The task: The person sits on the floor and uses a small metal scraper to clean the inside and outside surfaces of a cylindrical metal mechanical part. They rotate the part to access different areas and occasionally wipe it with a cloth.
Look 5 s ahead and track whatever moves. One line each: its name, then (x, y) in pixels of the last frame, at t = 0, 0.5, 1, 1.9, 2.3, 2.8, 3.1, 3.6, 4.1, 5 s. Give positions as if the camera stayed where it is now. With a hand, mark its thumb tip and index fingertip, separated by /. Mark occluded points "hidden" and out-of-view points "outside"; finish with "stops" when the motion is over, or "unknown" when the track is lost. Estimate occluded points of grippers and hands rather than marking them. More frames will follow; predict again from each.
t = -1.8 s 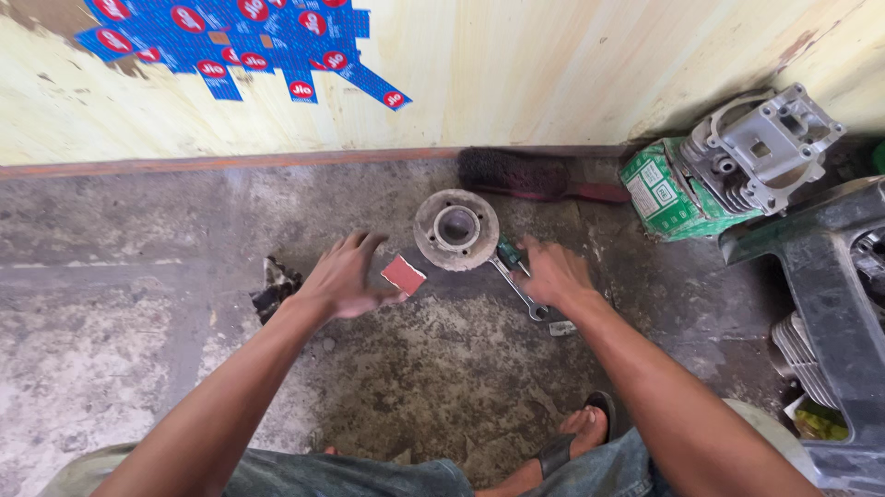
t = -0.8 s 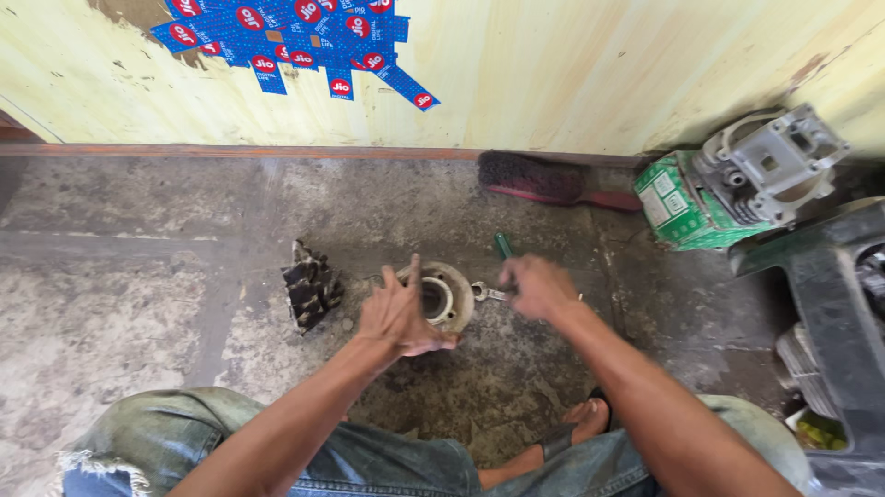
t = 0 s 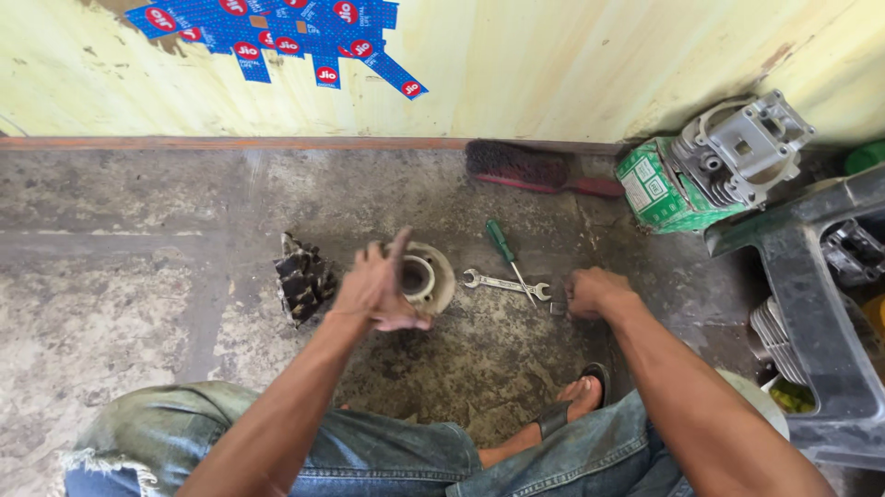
finned metal engine cylinder: (418, 279) (413, 285) (428, 303) (424, 289) (428, 281) stops
small flat metal scraper: (559, 308) (562, 312) (530, 239) (468, 273) (477, 258) (478, 249) (474, 268) (473, 281) (470, 286) (486, 256)
left hand: (427, 334)/(411, 229) (408, 298)/(404, 237) (405, 345)/(441, 255) (420, 342)/(421, 237) (421, 334)/(420, 238) (425, 333)/(409, 235) stops
right hand: (579, 315)/(576, 301) (579, 314)/(574, 304) (528, 252)/(524, 237) (460, 269)/(459, 275) (469, 260)/(466, 263) (465, 259)/(468, 264) (463, 272)/(465, 275) (470, 280)/(472, 282) (464, 278)/(467, 283) (470, 270)/(472, 269)

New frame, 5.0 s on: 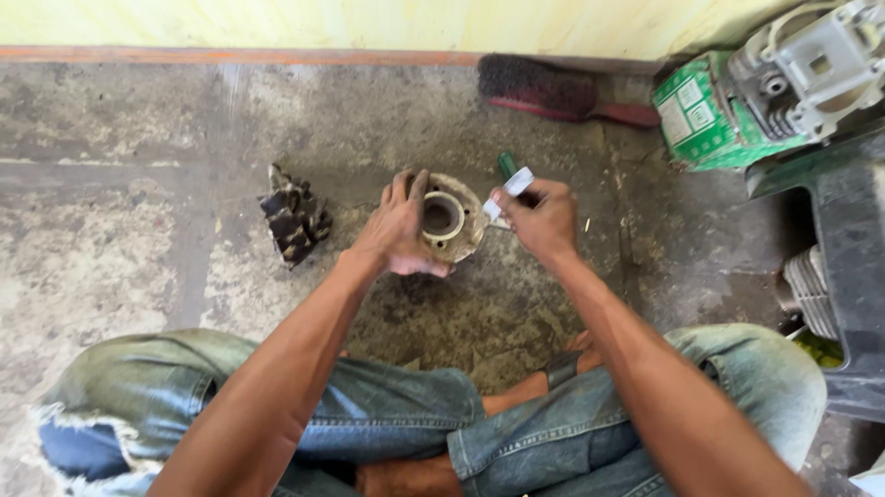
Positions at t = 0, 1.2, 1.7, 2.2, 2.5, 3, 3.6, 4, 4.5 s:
finned metal engine cylinder: (445, 218) (445, 214) (446, 217) (446, 218) (447, 218) (443, 218) (443, 218) (442, 217) (430, 206)
small flat metal scraper: (507, 193) (503, 206) (516, 198) (516, 194) (503, 217) (529, 190) (517, 192) (500, 198) (504, 187)
dark patterned cloth rag: (295, 217) (295, 217) (295, 217) (295, 217) (295, 217) (295, 217) (345, 244) (324, 233) (324, 233)
left hand: (443, 276)/(418, 167) (444, 274)/(414, 166) (447, 274)/(415, 167) (448, 278)/(413, 172) (448, 278)/(414, 171) (407, 280)/(408, 171) (329, 157)/(297, 199) (432, 198)/(412, 208) (422, 212)/(392, 185)
right hand: (490, 209)/(492, 209) (486, 222)/(484, 226) (491, 218)/(487, 219) (492, 216)/(490, 218) (485, 225)/(481, 230) (511, 195)/(511, 203) (503, 192)/(507, 203) (494, 200)/(491, 208) (499, 189)/(496, 196)

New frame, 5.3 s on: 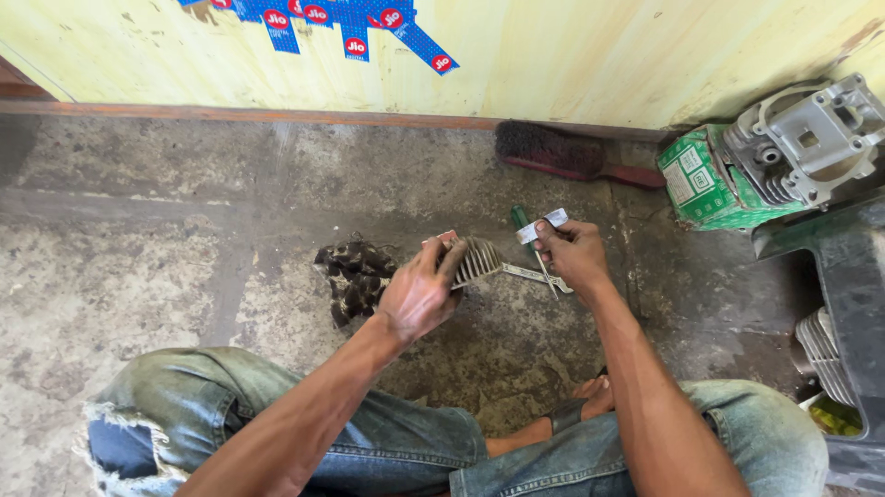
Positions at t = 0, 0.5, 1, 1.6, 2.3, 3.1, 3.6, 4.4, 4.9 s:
finned metal engine cylinder: (463, 262) (440, 271) (437, 269) (436, 269) (437, 267) (436, 266) (436, 265) (436, 258) (437, 268)
small flat metal scraper: (542, 226) (517, 234) (484, 251) (482, 252) (479, 273) (500, 251) (484, 283) (481, 278) (512, 242)
left hand: (449, 290)/(460, 238) (430, 269)/(414, 244) (444, 251)/(413, 243) (445, 250)/(412, 244) stops
right hand: (538, 225)/(534, 234) (513, 237)/(510, 243) (481, 257)/(478, 253) (485, 254)/(484, 253) (470, 279)/(470, 278) (488, 267)/(488, 267) (482, 288)/(483, 282) (477, 286)/(478, 286) (497, 252)/(496, 253)

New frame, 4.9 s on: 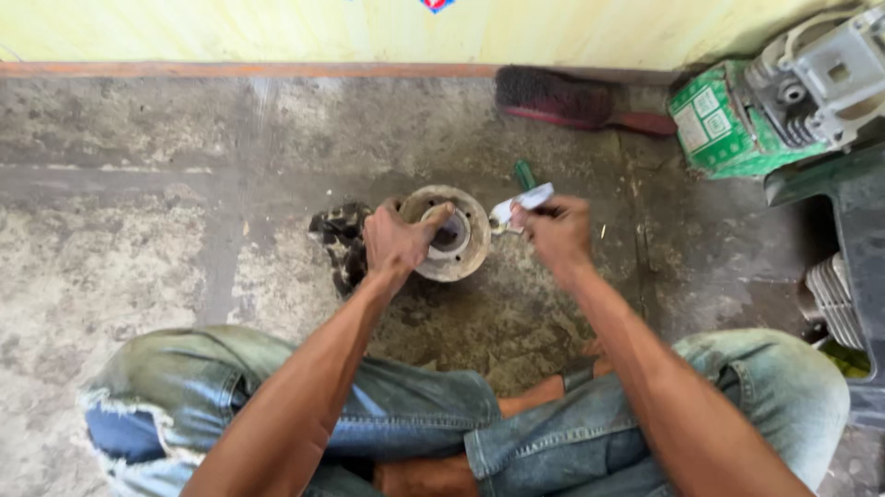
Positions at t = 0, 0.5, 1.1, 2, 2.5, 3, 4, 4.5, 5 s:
finned metal engine cylinder: (445, 233) (444, 232) (445, 240) (447, 238) (449, 234) (446, 236) (441, 239) (442, 275) (440, 236)
small flat metal scraper: (523, 203) (475, 248) (477, 251) (470, 263) (506, 204) (460, 264) (515, 217) (511, 225) (497, 220)
left hand: (448, 209)/(412, 208) (455, 210)/(414, 207) (455, 217)/(412, 215) (457, 215)/(415, 213) (455, 214)/(415, 214) (458, 212)/(415, 208) (439, 231)/(411, 233) (456, 276)/(418, 240) (447, 232)/(413, 195)
right hand: (507, 214)/(506, 216) (480, 250)/(485, 245) (481, 255)/(483, 248) (475, 258)/(471, 258) (494, 223)/(493, 220) (467, 264)/(466, 259) (508, 229)/(509, 226) (506, 227)/(511, 230) (495, 220)/(495, 217)

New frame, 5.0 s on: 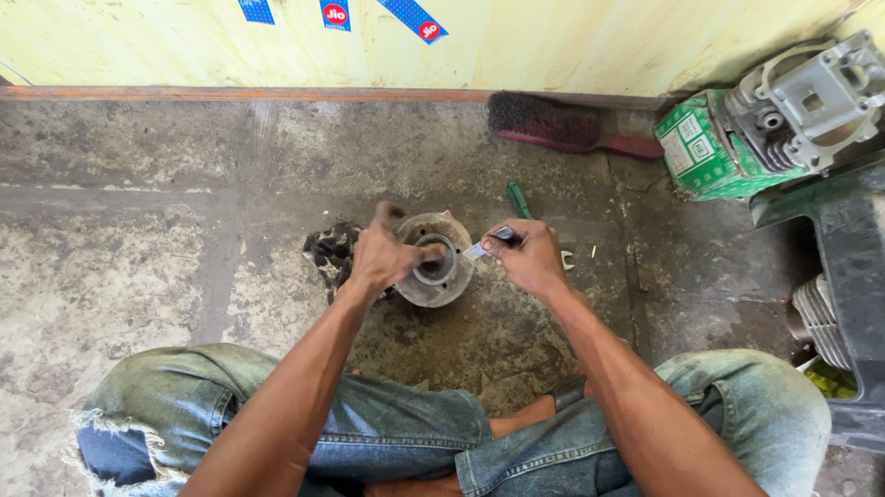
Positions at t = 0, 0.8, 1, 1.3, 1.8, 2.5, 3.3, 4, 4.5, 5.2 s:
finned metal engine cylinder: (431, 260) (429, 271) (429, 277) (428, 267) (431, 272) (430, 270) (430, 267) (434, 268) (432, 270) (434, 249)
small flat metal scraper: (487, 244) (497, 235) (479, 270) (473, 271) (477, 273) (462, 292) (509, 257) (504, 262) (454, 294) (495, 239)
left hand: (438, 256)/(405, 220) (444, 256)/(415, 237) (444, 256)/(412, 233) (445, 253)/(415, 229) (446, 255)/(412, 235) (445, 252)/(411, 232) (437, 244)/(399, 243) (440, 245)/(400, 243) (443, 245)/(402, 242) (421, 219)/(420, 222)
right hand: (485, 244)/(485, 241) (501, 233)/(498, 231) (477, 261)/(479, 259) (476, 262)/(475, 260) (476, 270)/(477, 268) (467, 281)/(471, 279) (513, 255)/(506, 258) (505, 259)/(501, 264) (468, 282)/(467, 279) (498, 227)/(496, 235)

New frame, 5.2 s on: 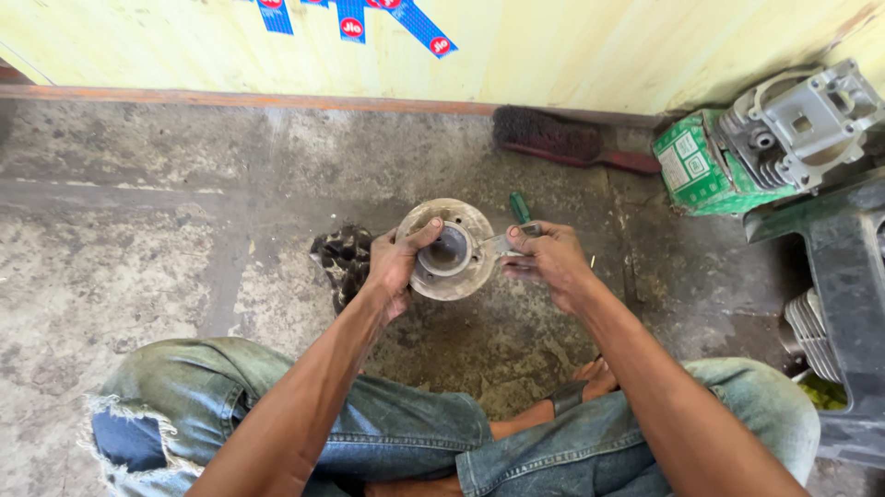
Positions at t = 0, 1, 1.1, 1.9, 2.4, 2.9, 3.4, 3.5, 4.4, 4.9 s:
finned metal engine cylinder: (447, 250) (428, 228) (430, 234) (432, 234) (429, 229) stops
small flat metal scraper: (507, 242) (490, 236) (467, 258) (473, 255) (477, 254) (473, 252) (473, 257) (495, 234) (490, 246) (475, 268)
left hand: (436, 220)/(433, 223) (377, 199)/(426, 197) (384, 202)/(425, 195) (389, 204)/(426, 196) (386, 197)/(428, 192) (380, 195)/(420, 188) (378, 198)/(418, 191) (378, 198)/(416, 192) (379, 184)/(429, 188) (383, 182)/(430, 191)
right hand: (511, 230)/(509, 238) (488, 238)/(485, 238) (475, 248)/(473, 247) (488, 241)/(484, 238) (489, 241)/(487, 241) (483, 242)/(482, 241) (478, 247)/(480, 250) (491, 233)/(494, 239) (471, 257)/(476, 258) (467, 264)/(472, 264)

